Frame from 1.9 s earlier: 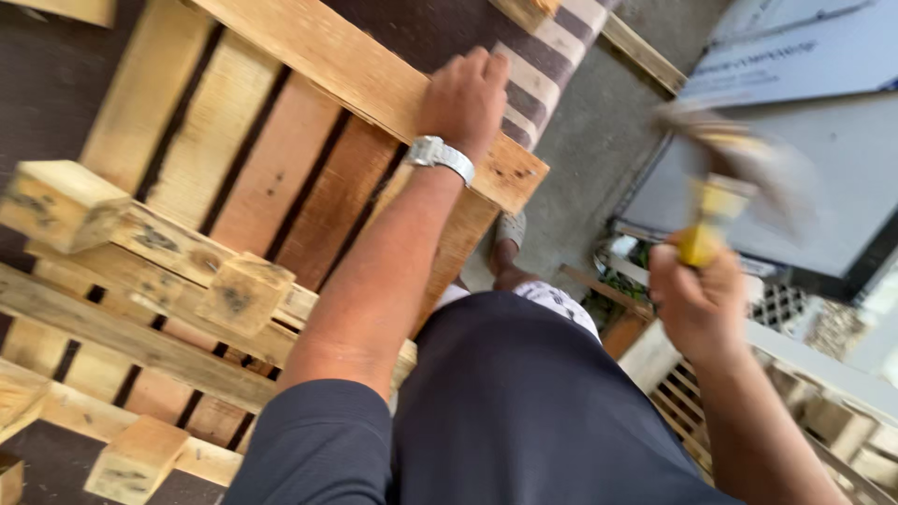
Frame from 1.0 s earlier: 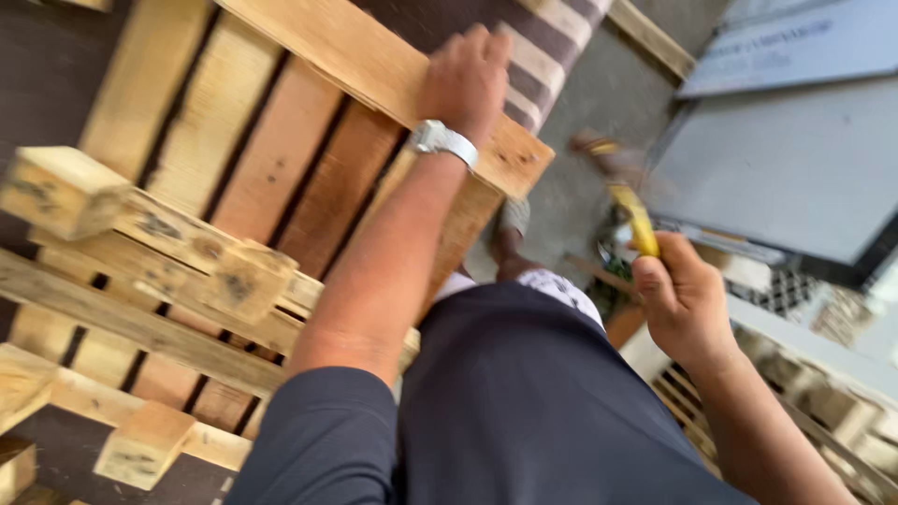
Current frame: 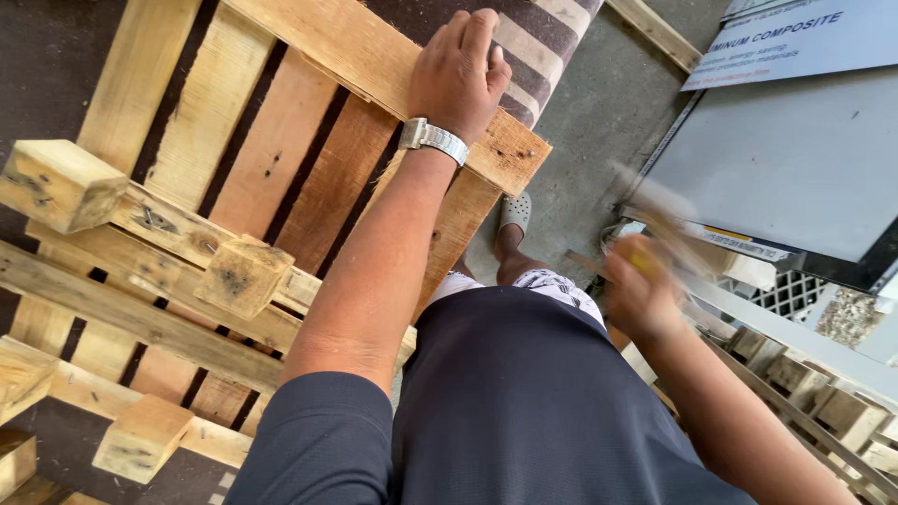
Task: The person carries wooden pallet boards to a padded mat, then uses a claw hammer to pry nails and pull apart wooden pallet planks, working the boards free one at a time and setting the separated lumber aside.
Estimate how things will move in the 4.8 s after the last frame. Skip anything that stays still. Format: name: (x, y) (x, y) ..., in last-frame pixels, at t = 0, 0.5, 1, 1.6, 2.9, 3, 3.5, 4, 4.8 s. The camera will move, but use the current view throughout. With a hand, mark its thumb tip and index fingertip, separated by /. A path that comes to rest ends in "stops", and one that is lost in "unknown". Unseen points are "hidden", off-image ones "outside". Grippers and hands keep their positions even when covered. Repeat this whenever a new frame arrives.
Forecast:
yellow-handled claw hammer: (651, 245) (574, 196) (576, 195) (574, 198) (578, 215) (548, 198) (583, 189) (583, 148) (567, 88)
long pale wooden plank: (358, 53) (381, 83) (381, 83) (381, 83) (381, 83) (381, 83) (381, 83) (404, 45) (412, 61)
single metal nail: hidden hidden (458, 168) (468, 158) (490, 166) (487, 164) (485, 153) stops
left hand: (491, 51)/(488, 28) (426, 94)/(440, 81) (453, 175)/(475, 168) (466, 166)/(471, 157) (483, 165)/(497, 150) (484, 164)/(495, 151) (467, 161)/(464, 141) (428, 124)/(427, 120) (404, 152)/(395, 146)
right hand: (613, 254)/(616, 244) (576, 234)/(581, 251) (576, 231)/(582, 252) (575, 232)/(581, 254) (574, 245)/(582, 246) (568, 243)/(582, 248) (582, 234)/(586, 243) (609, 173)/(596, 195) (589, 128)/(596, 148)

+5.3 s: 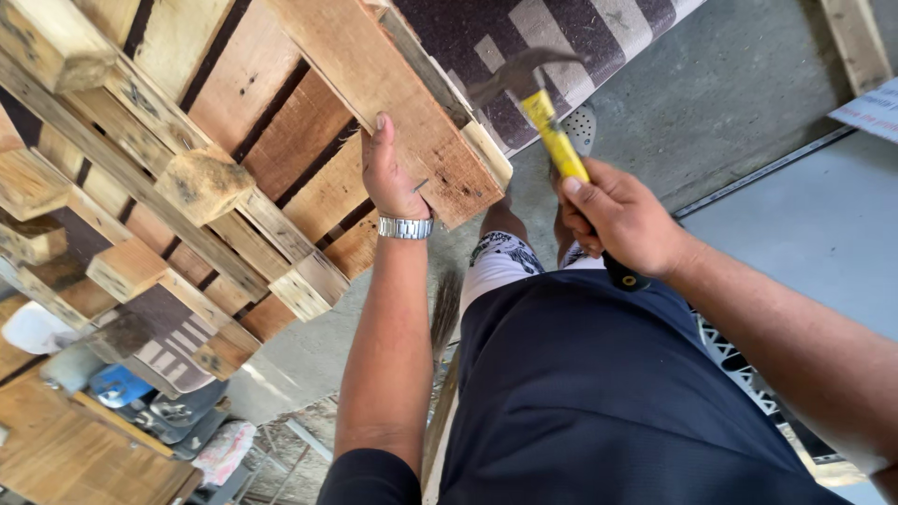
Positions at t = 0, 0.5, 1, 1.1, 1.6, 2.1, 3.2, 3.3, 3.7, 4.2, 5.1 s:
yellow-handled claw hammer: (553, 135) (550, 186) (573, 283) (574, 436) (572, 319) (493, 230) (573, 291) (677, 484) (554, 289) (668, 361) (577, 16)
long pale wooden plank: (368, 77) (411, 63) (399, 63) (406, 60) (405, 60) (405, 46) (426, 43) (416, 46) (415, 41) (416, 46) outside
left hand: (378, 121)/(384, 98) (413, 21)/(423, 57) (408, 26)/(417, 4) (413, 25)/(420, 3) (408, 26)/(413, 6) (416, 28)/(427, 14) (435, 21)/(448, 45) (419, 34)/(428, 35) (417, 31)/(428, 29) (414, 40)/(419, 19) (373, 52)/(386, 78)
right hand: (572, 182)/(566, 200) (572, 244)/(567, 208) (525, 335)/(540, 313) (486, 350)/(508, 352) (524, 306)/(540, 296) (511, 281)/(531, 291) (533, 348)/(558, 337) (522, 344)/(542, 339) (507, 335)/(530, 329) (571, 322)/(576, 326) (603, 82)/(624, 76)

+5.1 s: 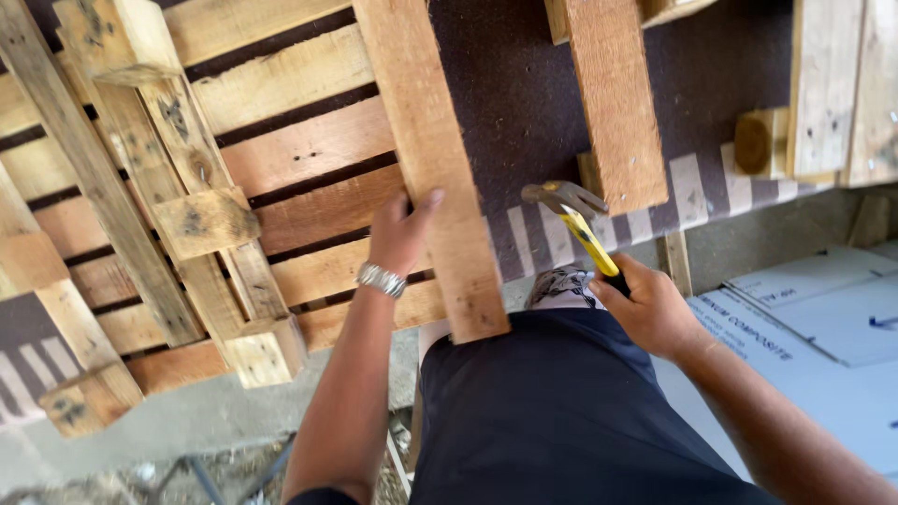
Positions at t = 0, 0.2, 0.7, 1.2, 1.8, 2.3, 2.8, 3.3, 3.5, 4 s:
yellow-handled claw hammer: (585, 238) (585, 186) (579, 157) (588, 132) (582, 112) outside outside outside outside outside
long pale wooden plank: (428, 140) (412, 150) (406, 126) (402, 84) (417, 49) (432, 1) outside stops
handful of nails: hidden hidden hidden hidden hidden hidden hidden (337, 47) (376, 18) (453, 12)
left hand: (438, 194)/(427, 207) (405, 197)/(412, 216) (390, 8)/(300, 13) outside outside outside outside (327, 35)/(298, 9) (370, 8)/outside outside
right hand: (594, 285)/(602, 283) (605, 236)/(611, 235) (620, 198)/(620, 198) (633, 173)/(635, 179) (626, 143)/(627, 151) outside outside outside outside (593, 38)/(568, 51)

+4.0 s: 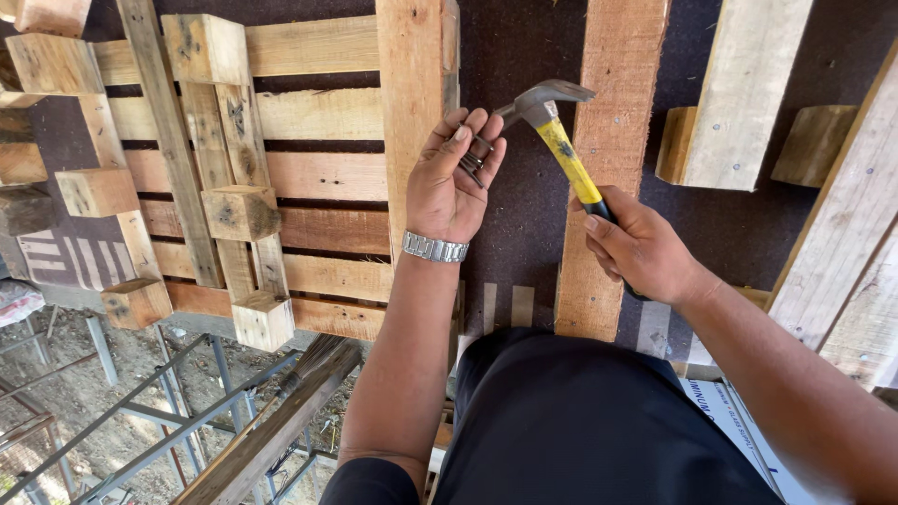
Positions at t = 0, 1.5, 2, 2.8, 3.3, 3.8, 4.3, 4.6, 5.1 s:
yellow-handled claw hammer: (568, 159) (495, 23) (529, 26) (537, 48) (505, 49) (518, 33) (512, 45) stops
long pale wooden plank: (408, 147) (408, 147) (408, 147) (431, 141) (429, 141) (423, 156) (427, 163) stops
handful of nails: (473, 156) hidden (387, 19) hidden hidden hidden hidden hidden hidden
left hand: (465, 132)/(460, 113) outside/(417, 7) (415, 1)/outside (448, 66)/(387, 55) (448, 64)/(387, 54) (451, 64)/(386, 48) stops
right hand: (590, 216)/(571, 209) (522, 70)/(533, 46) (545, 79)/(548, 64) (526, 80)/(514, 95) (508, 93)/(502, 105) (522, 77)/(521, 85) (517, 99)/(516, 104) (521, 118)/(525, 115) (523, 107)/(526, 89)

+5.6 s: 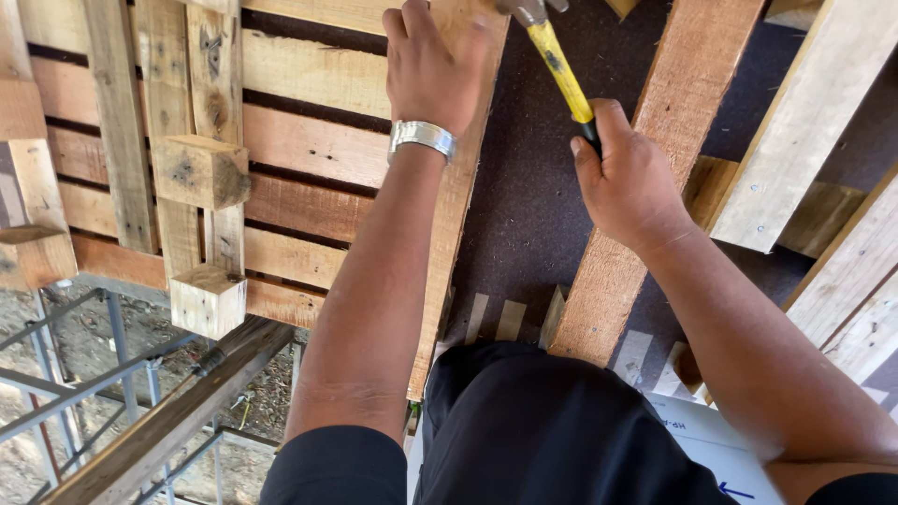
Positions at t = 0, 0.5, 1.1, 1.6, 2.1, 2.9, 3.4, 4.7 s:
yellow-handled claw hammer: (558, 70) outside (740, 135) (746, 20) (569, 22) (725, 37) (558, 32) (546, 53)
long pale wooden plank: (460, 175) (473, 118) (475, 85) (475, 101) (436, 189) stops
handful of nails: hidden hidden hidden hidden hidden (364, 89) (407, 74) hidden
single metal nail: hidden hidden hidden hidden hidden hidden (387, 28) (479, 17)
left hand: (475, 20)/(424, 8) outside/(427, 15) outside/(427, 8) (433, 6)/(425, 8) (410, 18)/outside (357, 77)/(347, 51) (391, 38)/(394, 32) (473, 25)/(471, 18)
right hand: (577, 141)/(586, 121) (761, 27)/outside (687, 58)/(680, 71) (637, 90)/(657, 78) (599, 80)/(619, 90) (607, 82)/(634, 88) (577, 90)/(604, 84) (548, 126)/(567, 125)

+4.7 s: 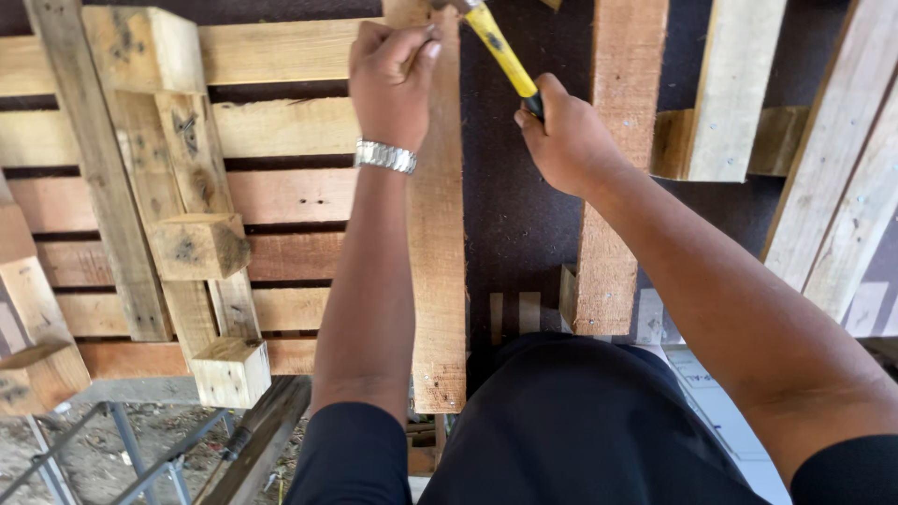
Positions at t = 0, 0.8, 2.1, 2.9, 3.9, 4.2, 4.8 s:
yellow-handled claw hammer: (500, 50) (521, 42) (499, 10) (499, 45) (486, 69) (626, 148) (497, 70)
single metal nail: (431, 34) (433, 26) (439, 14) (433, 24) (433, 24) (433, 24) hidden
left hand: (427, 42)/(424, 37) (434, 33)/(434, 26) (443, 22)/(436, 3) (450, 160)/(386, 127) (448, 145)/(421, 132) (448, 153)/(426, 141) (446, 154)/(418, 141)
right hand: (519, 115)/(535, 110) (536, 112)/(547, 103) (539, 93)/(551, 86) (544, 98)/(562, 88) (529, 111)/(553, 103) (546, 156)/(527, 159) (526, 133)/(553, 131)

